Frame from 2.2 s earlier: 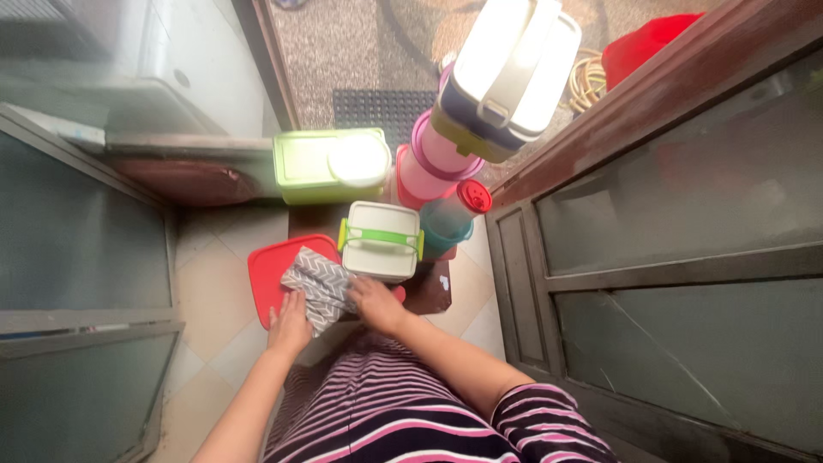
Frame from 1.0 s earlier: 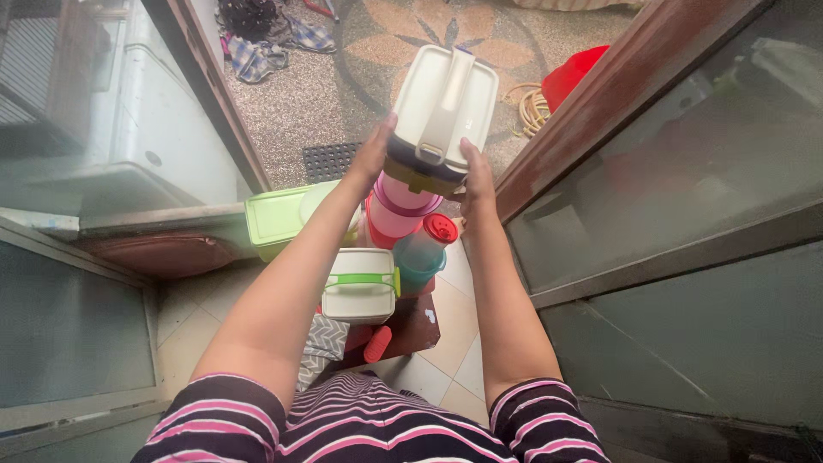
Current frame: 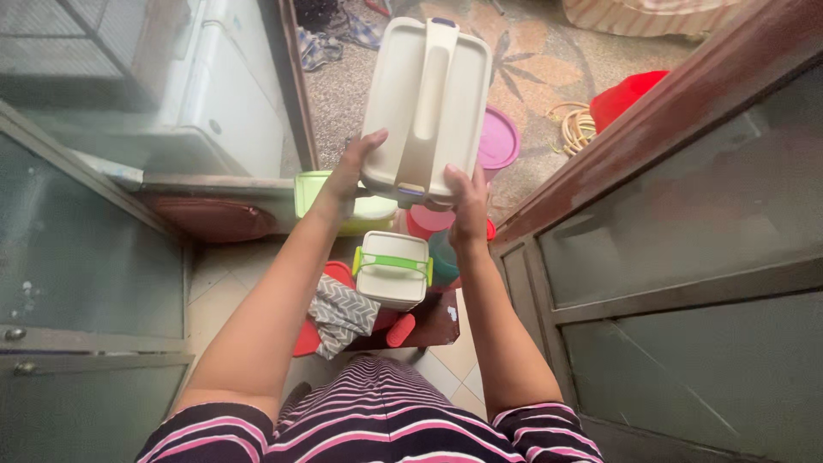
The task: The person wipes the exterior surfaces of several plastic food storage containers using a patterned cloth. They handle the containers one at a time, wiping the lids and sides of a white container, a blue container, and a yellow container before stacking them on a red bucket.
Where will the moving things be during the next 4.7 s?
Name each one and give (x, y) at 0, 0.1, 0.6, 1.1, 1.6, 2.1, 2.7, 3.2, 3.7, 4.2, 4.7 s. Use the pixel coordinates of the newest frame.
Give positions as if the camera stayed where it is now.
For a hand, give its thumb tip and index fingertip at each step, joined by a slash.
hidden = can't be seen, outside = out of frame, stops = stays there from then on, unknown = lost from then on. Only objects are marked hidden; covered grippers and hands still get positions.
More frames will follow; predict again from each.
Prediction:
white-lidded blue and yellow lunch carrier: (426, 111) (398, 118) (303, 221) (290, 280) (322, 292) (321, 299) (315, 292) stops
grey and white chevron cloth: (341, 314) (341, 314) (350, 319) (362, 286) (377, 269) (355, 272) (332, 285) (355, 284) (355, 284) (355, 284) (343, 286)
left hand: (379, 136)/(386, 134) (353, 145)/(367, 136) (276, 255)/(293, 250) (267, 307)/(271, 294) (299, 317)/(295, 301) (308, 314)/(276, 291) (331, 317)/(281, 283) (329, 311)/(280, 275) (324, 305)/(280, 271) (327, 307)/(283, 273) (333, 350)/(278, 282)
right hand: (454, 168)/(454, 148) (429, 178)/(433, 154) (346, 293)/(354, 266) (372, 294)/(375, 278) (388, 277)/(406, 246) (364, 284)/(365, 257) (344, 290)/(341, 268) (282, 317)/(280, 293) outside outside (340, 269)/(339, 257)

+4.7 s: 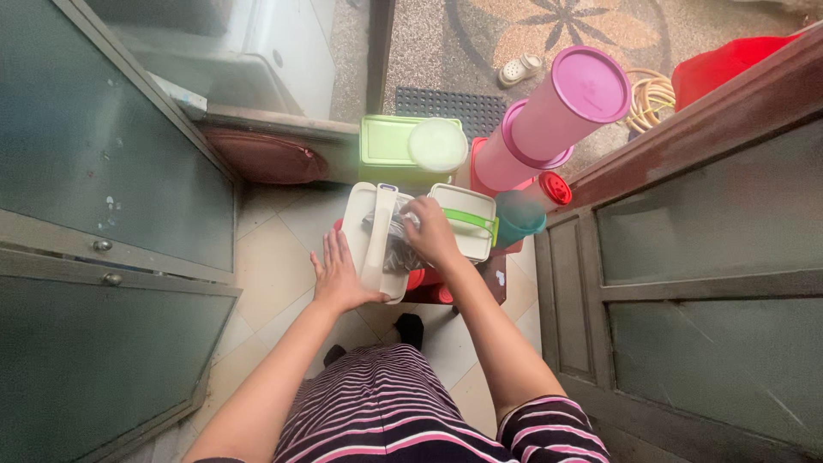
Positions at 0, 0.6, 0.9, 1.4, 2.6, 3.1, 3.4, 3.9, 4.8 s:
grey and white chevron cloth: (400, 239) (411, 265) (426, 286) (429, 226) (428, 257) (431, 247) (429, 234) (436, 287) (434, 285)
right hand: (404, 221)/(403, 209) (401, 273)/(383, 252) (404, 299)/(384, 282) (413, 229)/(402, 211) (400, 266)/(384, 245) (425, 253)/(409, 231) (410, 236)/(396, 217) (413, 300)/(396, 280) (403, 305)/(392, 284)

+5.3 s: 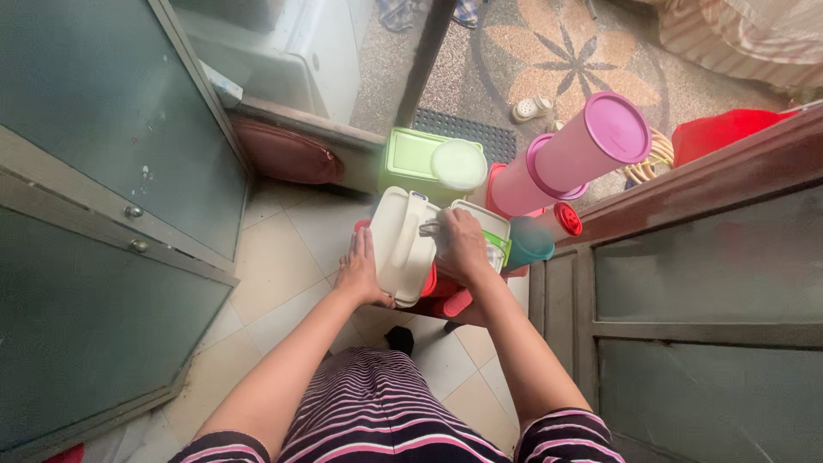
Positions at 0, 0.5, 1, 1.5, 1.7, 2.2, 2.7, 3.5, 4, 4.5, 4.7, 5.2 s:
grey and white chevron cloth: (440, 233) (444, 229) (448, 218) (439, 259) (428, 280) (445, 250) (419, 207) (444, 254) (430, 287) (445, 258) (449, 245) (421, 209)
left hand: (391, 307)/(363, 228) (392, 306)/(360, 227) (389, 304)/(362, 228) (391, 304)/(363, 228) (384, 289)/(364, 228) (390, 308)/(364, 232) (389, 308)/(363, 229) (390, 307)/(364, 229) (387, 300)/(365, 229) (390, 307)/(364, 230) stops
right hand: (435, 240)/(442, 225) (410, 244)/(402, 241) (405, 231)/(402, 228) (403, 275)/(399, 266) (397, 308)/(384, 293) (407, 267)/(401, 259) (418, 209)/(413, 201) (406, 259)/(404, 250) (400, 315)/(386, 292) (406, 262)/(402, 254) (412, 246)/(410, 239) (424, 216)/(415, 200)

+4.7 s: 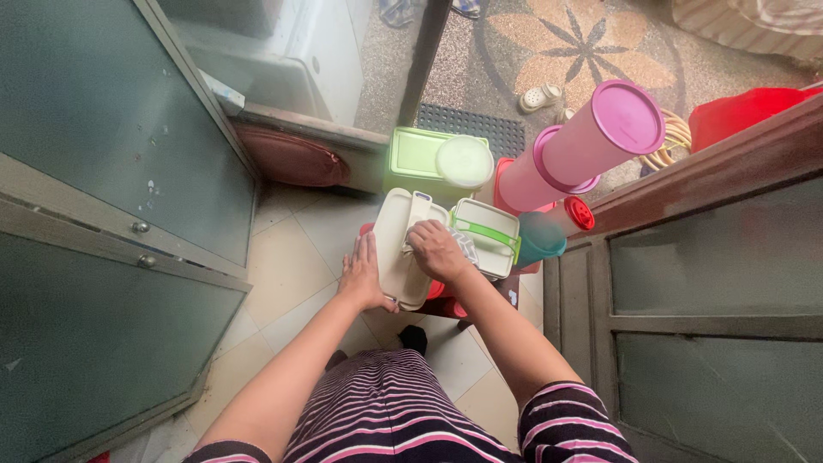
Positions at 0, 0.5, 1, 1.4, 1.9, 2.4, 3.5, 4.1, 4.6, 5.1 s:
white-lidded blue and yellow lunch carrier: (406, 248) (407, 251) (404, 247) (410, 236) (409, 239) (408, 244) (383, 246) (391, 234) (406, 234) (407, 237)
grey and white chevron cloth: (453, 246) (423, 210) (445, 253) (435, 275) (434, 297) (433, 277) (448, 215) (457, 266) (451, 284) (431, 188)
left hand: (395, 312)/(366, 233) (394, 313)/(367, 233) (396, 312)/(366, 233) (392, 310)/(367, 235) (387, 300)/(365, 234) (404, 266)/(368, 225) (383, 244)/(387, 232) (397, 238)/(403, 234) (408, 247)/(410, 243) (375, 223)/(349, 211)
right hand: (415, 248)/(412, 241) (427, 216)/(417, 201) (414, 248)/(405, 223) (399, 282)/(396, 253) (400, 317)/(385, 289) (443, 278)/(428, 254) (459, 226)/(448, 207) (453, 260)/(441, 262) (442, 279)/(435, 276) (439, 195)/(430, 175)

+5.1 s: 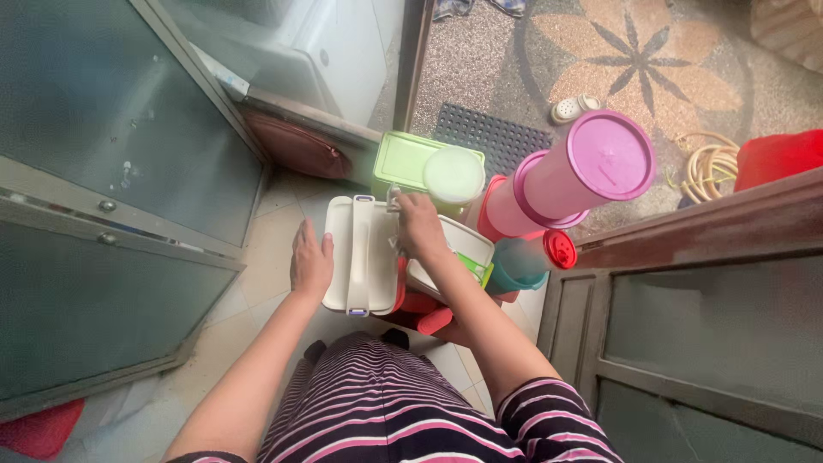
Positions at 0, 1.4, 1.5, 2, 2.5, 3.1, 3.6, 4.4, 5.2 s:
grey and white chevron cloth: (395, 208) (409, 279) (409, 288) (390, 235) (404, 226) (405, 268) (404, 291) (400, 223) (406, 286)
left hand: (328, 235)/(306, 218) (328, 244)/(321, 232) (328, 243)/(320, 231) (331, 244)/(312, 228) (332, 260)/(332, 221) (347, 246)/(330, 218) (352, 246)/(331, 218) (334, 257)/(332, 220) (349, 246)/(333, 219)
right hand: (402, 217)/(397, 194) (387, 313)/(363, 291) (388, 323)/(366, 305) (405, 236)/(393, 218) (383, 245)/(370, 221) (380, 306)/(360, 279) (394, 318)/(382, 301) (390, 248)/(376, 222) (386, 319)/(368, 300)

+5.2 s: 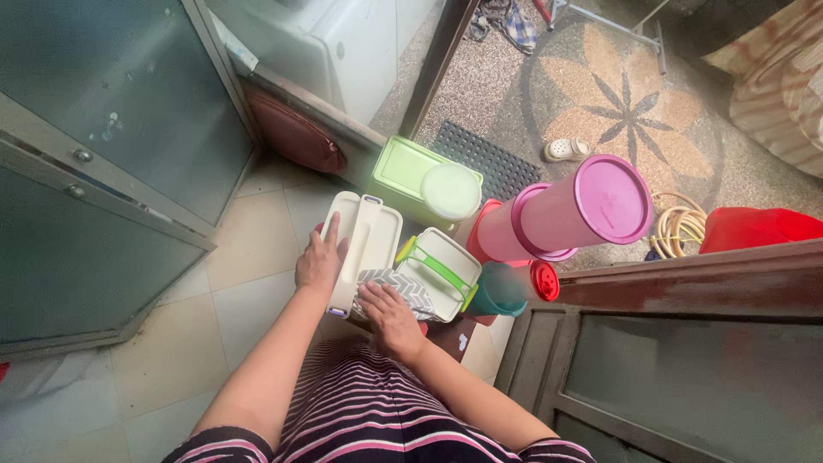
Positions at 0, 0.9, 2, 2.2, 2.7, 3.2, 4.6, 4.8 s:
grey and white chevron cloth: (399, 291) (411, 240) (398, 273) (395, 232) (404, 251) (397, 295) (411, 265) (401, 262)
left hand: (345, 242)/(334, 213) (347, 244)/(335, 213) (346, 243)/(333, 214) (347, 243)/(334, 214) (348, 241)/(336, 211) (349, 241)/(339, 214) (315, 241)/(321, 249) (315, 240)/(318, 252)
right hand: (374, 321)/(360, 299) (387, 271)/(375, 229) (404, 279)/(396, 263) (403, 243)/(396, 223) (382, 280)/(368, 249) (386, 326)/(370, 301) (419, 272)/(418, 246) (408, 272)/(405, 249)

